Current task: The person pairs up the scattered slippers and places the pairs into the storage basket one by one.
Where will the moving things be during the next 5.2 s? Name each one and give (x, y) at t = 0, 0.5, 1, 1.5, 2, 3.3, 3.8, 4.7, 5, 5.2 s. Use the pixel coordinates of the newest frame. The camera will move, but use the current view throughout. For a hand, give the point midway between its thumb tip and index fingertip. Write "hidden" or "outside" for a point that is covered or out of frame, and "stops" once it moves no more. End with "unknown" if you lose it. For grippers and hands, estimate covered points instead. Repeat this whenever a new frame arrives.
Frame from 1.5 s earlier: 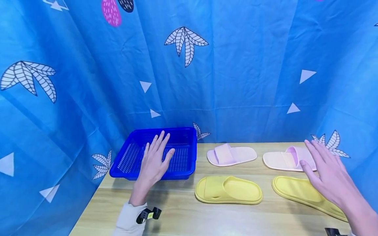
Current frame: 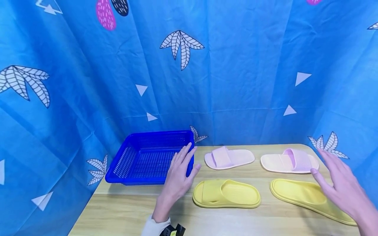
left hand: (196, 156) (206, 162) (211, 165) (214, 168) (221, 174) (228, 186) (227, 190) (223, 193) stops
right hand: (315, 159) (319, 161) (320, 164) (319, 166) (320, 171) (314, 186) (315, 194) (314, 197) stops

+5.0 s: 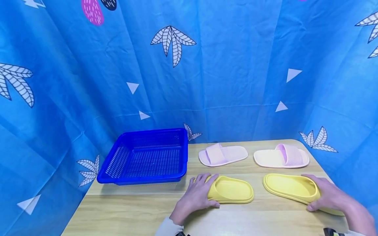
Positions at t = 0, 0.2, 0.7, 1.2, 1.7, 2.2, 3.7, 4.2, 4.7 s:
yellow slipper: (221, 189) (221, 190) (221, 190) (222, 189) (222, 186) (223, 182) (212, 172) (208, 170) (204, 167)
yellow slipper: (304, 192) (304, 192) (304, 192) (307, 190) (307, 185) (307, 179) (301, 167) (299, 167) (294, 168)
left hand: (217, 190) (217, 190) (217, 190) (218, 190) (218, 187) (218, 183) (205, 173) (201, 171) (197, 169)
right hand: (304, 191) (304, 191) (304, 191) (307, 189) (307, 184) (307, 179) (303, 168) (300, 167) (294, 168)

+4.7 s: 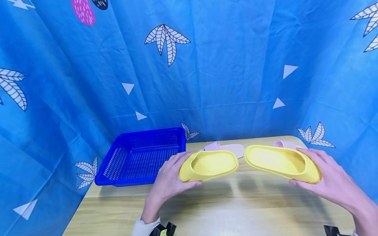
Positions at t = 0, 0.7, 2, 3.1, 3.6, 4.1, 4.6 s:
yellow slipper: (201, 167) (199, 167) (193, 167) (197, 168) (200, 169) (202, 170) (204, 171)
yellow slipper: (291, 165) (281, 168) (261, 167) (253, 167) (248, 169) (246, 170) (244, 171)
right hand: (292, 165) (282, 170) (264, 169) (257, 170) (254, 171) (253, 172) (250, 172)

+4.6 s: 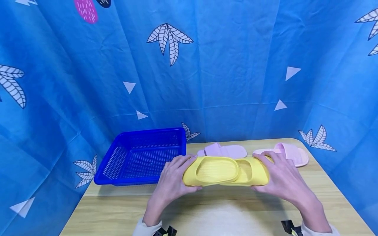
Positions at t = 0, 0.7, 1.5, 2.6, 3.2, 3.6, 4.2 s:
yellow slipper: (204, 171) (205, 171) (205, 171) (211, 175) stops
yellow slipper: (245, 172) (242, 172) (242, 172) (240, 175) (238, 176) stops
right hand: (251, 173) (247, 173) (244, 173) (238, 177) (235, 178) stops

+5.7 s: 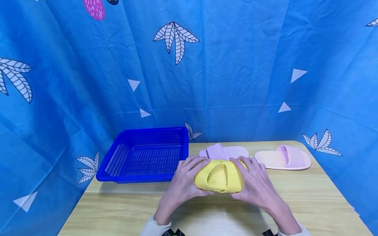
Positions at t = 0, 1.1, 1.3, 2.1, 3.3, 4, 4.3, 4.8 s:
left hand: (210, 179) (211, 179) (209, 180) (181, 166) (147, 164) (131, 167) (128, 170) (126, 173)

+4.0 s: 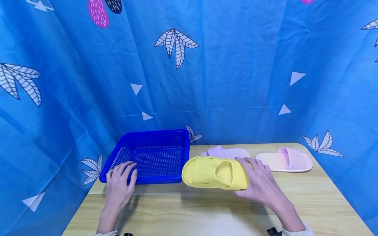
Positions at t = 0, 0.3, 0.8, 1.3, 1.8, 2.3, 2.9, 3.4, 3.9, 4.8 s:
yellow slipper: (213, 172) (213, 172) (214, 171) (214, 171) (218, 167) (218, 163) (210, 154) (200, 154) (188, 149) (169, 144)
yellow slipper: (234, 176) (234, 176) (235, 176) (236, 175) (239, 173) (239, 170) (229, 161) (218, 161) (206, 156) (186, 150)
left hand: (133, 168) (130, 171) (129, 174) (127, 177) stops
right hand: (233, 176) (233, 176) (234, 176) (234, 175) (237, 172) (236, 169) (226, 161) (217, 160) (205, 155) (185, 149)

